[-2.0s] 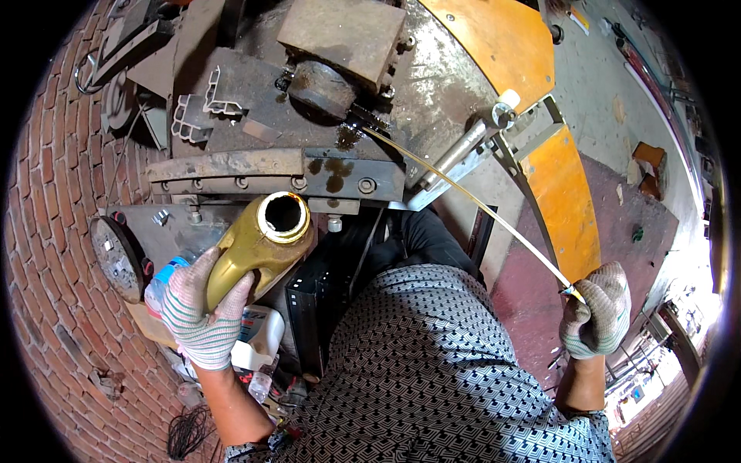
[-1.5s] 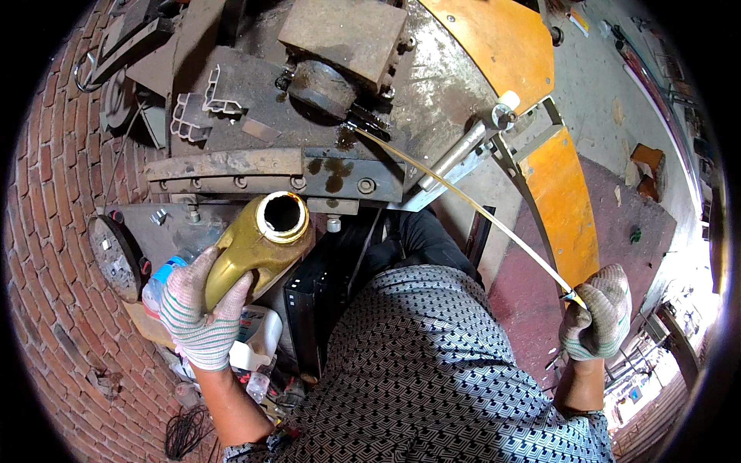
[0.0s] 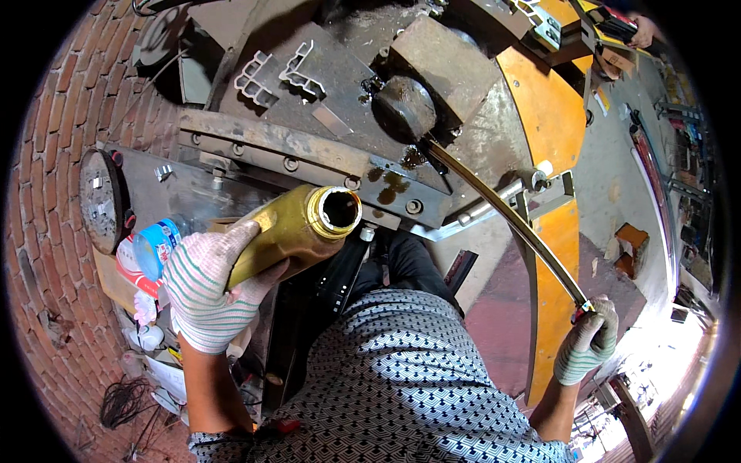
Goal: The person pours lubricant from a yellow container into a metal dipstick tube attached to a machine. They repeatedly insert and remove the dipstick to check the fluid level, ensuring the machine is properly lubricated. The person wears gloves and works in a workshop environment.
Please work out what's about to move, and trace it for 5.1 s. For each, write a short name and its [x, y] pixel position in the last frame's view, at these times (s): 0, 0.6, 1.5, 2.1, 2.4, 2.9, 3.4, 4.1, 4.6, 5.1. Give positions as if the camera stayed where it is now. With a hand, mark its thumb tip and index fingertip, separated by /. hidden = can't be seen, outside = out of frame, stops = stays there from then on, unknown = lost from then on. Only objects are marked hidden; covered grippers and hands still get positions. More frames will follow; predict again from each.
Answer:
long metal dipstick strip: [513, 216] [516, 210] [491, 214] [453, 214] [435, 192] [359, 197] [367, 194] [432, 185] [463, 182] [479, 146]
left hand: [271, 267]/[254, 226] [278, 271]/[255, 230] [277, 266]/[256, 227] [276, 260]/[259, 225] [277, 261]/[258, 226] [276, 261]/[258, 226] [284, 264]/[260, 226] [276, 260]/[259, 226] [276, 261]/[258, 227] [288, 263]/[261, 226]
right hand: [594, 313]/[589, 306] [599, 291]/[587, 291] [576, 265]/[566, 274] [583, 223]/[574, 241] [557, 176]/[551, 195] [395, 179]/[413, 181] [422, 162]/[427, 181] [546, 150]/[540, 175] [591, 161]/[590, 188] [603, 163]/[598, 187]

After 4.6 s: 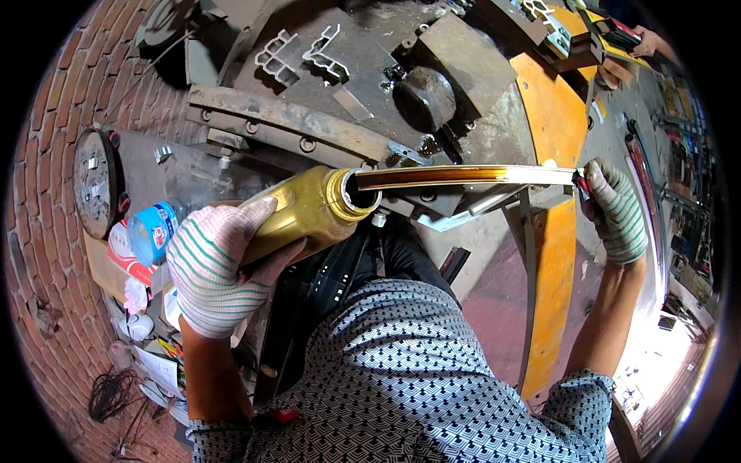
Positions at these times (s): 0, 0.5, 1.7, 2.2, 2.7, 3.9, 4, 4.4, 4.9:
long metal dipstick strip: [468, 175] [484, 141] [514, 101] [517, 102] [520, 102] [529, 107] stops
right hand: [590, 162]/[588, 187] [601, 164]/[595, 187] [629, 160]/[621, 172] [636, 165]/[627, 171] [644, 165]/[632, 172] [655, 192]/[654, 176] [656, 193]/[655, 176] [659, 202]/[660, 181] [658, 205]/[659, 183]

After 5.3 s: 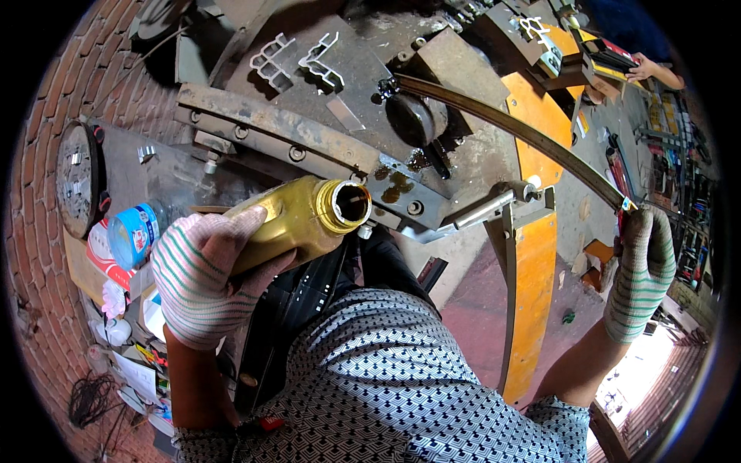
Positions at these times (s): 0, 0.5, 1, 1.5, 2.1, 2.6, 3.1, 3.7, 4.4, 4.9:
long metal dipstick strip: [518, 127] [511, 135] [509, 141] [508, 142] [489, 151] [473, 159] [433, 204] [414, 230] [421, 223] [426, 219]
left hand: [279, 259]/[262, 216] [279, 259]/[261, 214] [276, 256]/[259, 213] [273, 256]/[256, 216] [266, 252]/[254, 209] [274, 250]/[255, 211] [274, 249]/[252, 209] [271, 249]/[252, 210] [280, 246]/[261, 209] [259, 237]/[261, 206]
right hand: [637, 218]/[634, 206] [623, 222]/[612, 222] [622, 229]/[615, 226] [617, 234]/[609, 230] [589, 230]/[574, 242] [568, 239]/[553, 247] [545, 245]/[532, 261] [527, 248]/[516, 262] [521, 248]/[507, 259] [522, 249]/[505, 264]

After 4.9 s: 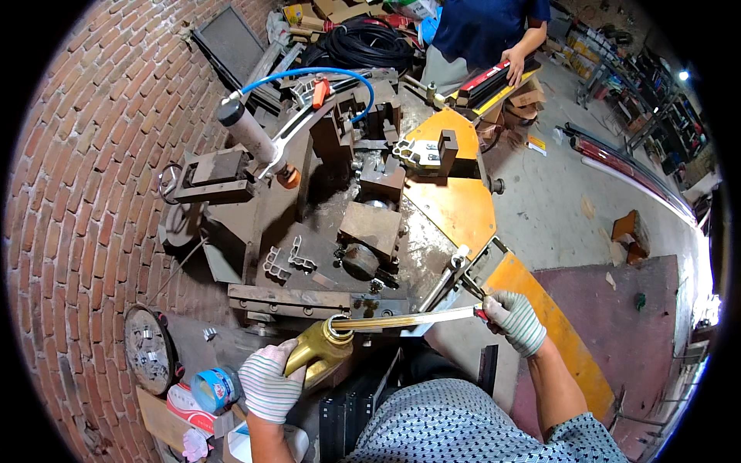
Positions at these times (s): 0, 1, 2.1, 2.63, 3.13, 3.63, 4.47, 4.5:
yellow oil container: [317, 350] [318, 356] [340, 376] [383, 398] [471, 396] [565, 371] [605, 337] [604, 338]
long metal dipstick strip: [408, 319] [409, 320] [447, 343] [498, 355] [562, 345] [612, 328] [630, 327] [630, 326]
left hand: [300, 363]/[296, 345] [297, 358]/[293, 339] [307, 388]/[301, 368] [346, 409]/[341, 394] [445, 400]/[450, 385] [546, 372]/[560, 355] [596, 336]/[608, 320] [595, 335]/[608, 320]
right hand: [486, 299]/[486, 317] [491, 309]/[488, 327] [544, 339]/[533, 354] [594, 359]/[581, 370] [631, 372]/[621, 380] [657, 370]/[650, 371] [664, 362]/[657, 367] [665, 362]/[657, 366]

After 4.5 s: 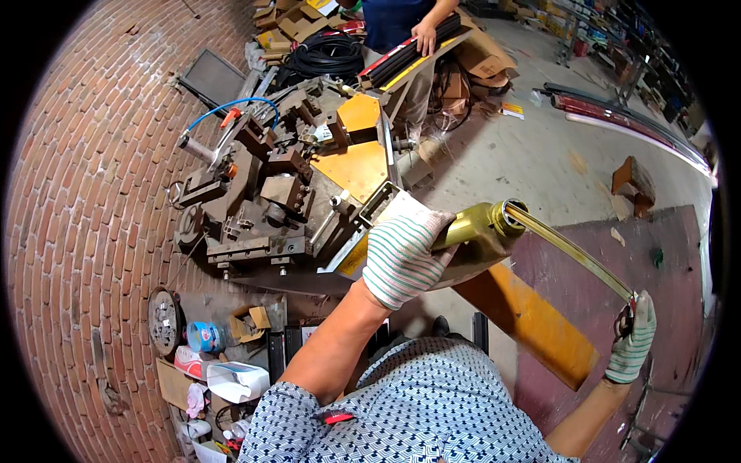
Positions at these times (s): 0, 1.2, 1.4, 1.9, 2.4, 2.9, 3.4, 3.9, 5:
long metal dipstick strip: [573, 250] [580, 239] [580, 236] [592, 236] [593, 234] [589, 230] [581, 236] [570, 245] [577, 220]
left hand: [453, 241]/[453, 217] [442, 247]/[440, 222] [442, 247]/[442, 223] [448, 245]/[447, 224] [444, 246]/[445, 220] [440, 245]/[440, 222] [437, 244]/[438, 222] [436, 243]/[437, 221] [441, 253]/[442, 225]
right hand: [645, 294]/[634, 302] [665, 266]/[655, 267] [666, 266]/[657, 267] [676, 269]/[668, 268] [691, 259]/[683, 270] [692, 239]/[684, 237] [670, 260]/[661, 263] [645, 278]/[637, 280] [595, 271]/[590, 284]

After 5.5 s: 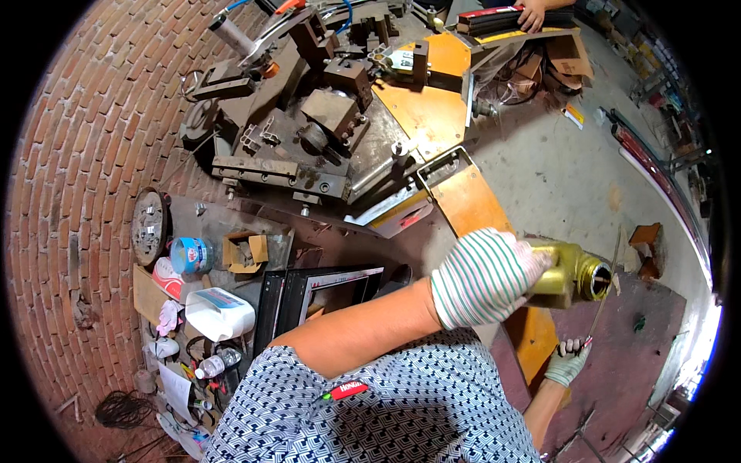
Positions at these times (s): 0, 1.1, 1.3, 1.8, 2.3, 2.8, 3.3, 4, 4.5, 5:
yellow oil container: [549, 273] [530, 257] [532, 257] [536, 262] [536, 263] [538, 264] [538, 265] [537, 267] [533, 258] [528, 254]
right hand: [592, 340]/[582, 347] [592, 352]/[580, 358] stops

